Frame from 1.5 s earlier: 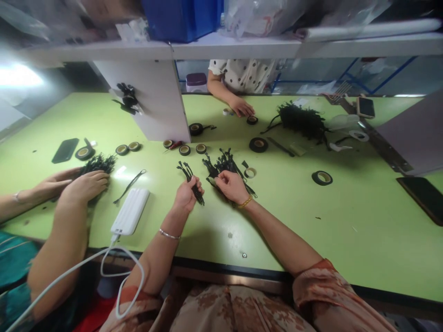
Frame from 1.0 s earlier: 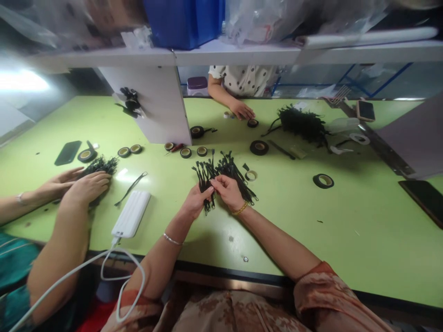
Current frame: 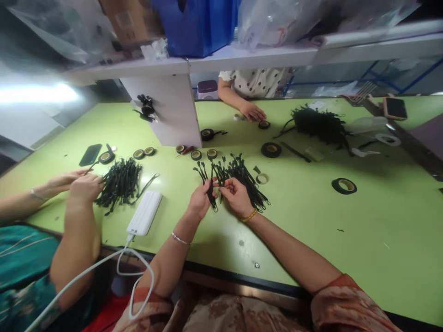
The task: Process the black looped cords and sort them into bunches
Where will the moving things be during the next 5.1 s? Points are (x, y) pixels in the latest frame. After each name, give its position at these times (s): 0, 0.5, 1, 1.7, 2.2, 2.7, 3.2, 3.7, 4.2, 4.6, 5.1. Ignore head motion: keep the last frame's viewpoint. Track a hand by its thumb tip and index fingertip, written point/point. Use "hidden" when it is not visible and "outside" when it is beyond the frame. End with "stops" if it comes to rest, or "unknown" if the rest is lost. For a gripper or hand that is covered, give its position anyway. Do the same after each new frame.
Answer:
bunch of black looped cords: (208, 187) (209, 184) (199, 185) (201, 185) (199, 186) (197, 186) (197, 186) (192, 184) (202, 180) (186, 180) (189, 181)
left hand: (210, 179)/(216, 179) (216, 180)/(217, 182) (205, 176)/(203, 185) (208, 178)/(205, 185) (206, 178)/(203, 184) (202, 179)/(201, 183) (202, 178)/(200, 183) (197, 176)/(196, 183) (212, 179)/(211, 181) (192, 174)/(190, 179) (195, 176)/(193, 180)
right hand: (220, 188)/(225, 188) (215, 192)/(220, 192) (230, 183)/(229, 184) (229, 188)/(231, 191) (221, 185)/(224, 182) (224, 185)/(227, 187) (214, 176)/(219, 181) (205, 166)/(207, 168) (202, 168)/(206, 170) (210, 185)/(213, 184) (213, 177)/(216, 179)

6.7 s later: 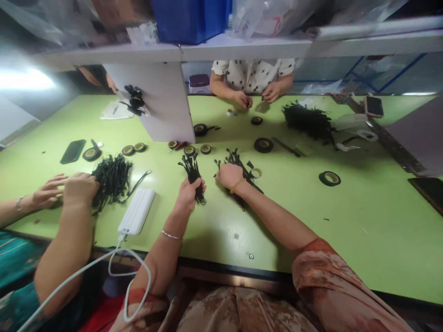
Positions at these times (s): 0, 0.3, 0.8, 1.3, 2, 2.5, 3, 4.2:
bunch of black looped cords: (195, 179) (198, 180) (203, 180) (202, 181) (208, 182) (206, 182) stops
black looped cord: hidden hidden hidden (232, 185) (221, 178) (214, 177) hidden hidden
left hand: (204, 178)/(200, 179) (210, 181)/(204, 181) (214, 183)/(209, 179) (213, 183)/(207, 180) (220, 185)/(217, 184) (217, 183)/(212, 183) (214, 181)/(209, 181) (213, 180)/(210, 180)
right hand: (220, 175)/(222, 175) (218, 173)/(221, 176) (230, 162)/(228, 167) (236, 178)/(238, 181) (218, 170)/(224, 173) (220, 169)/(219, 170) (216, 171)/(213, 169) (220, 169)/(226, 175)

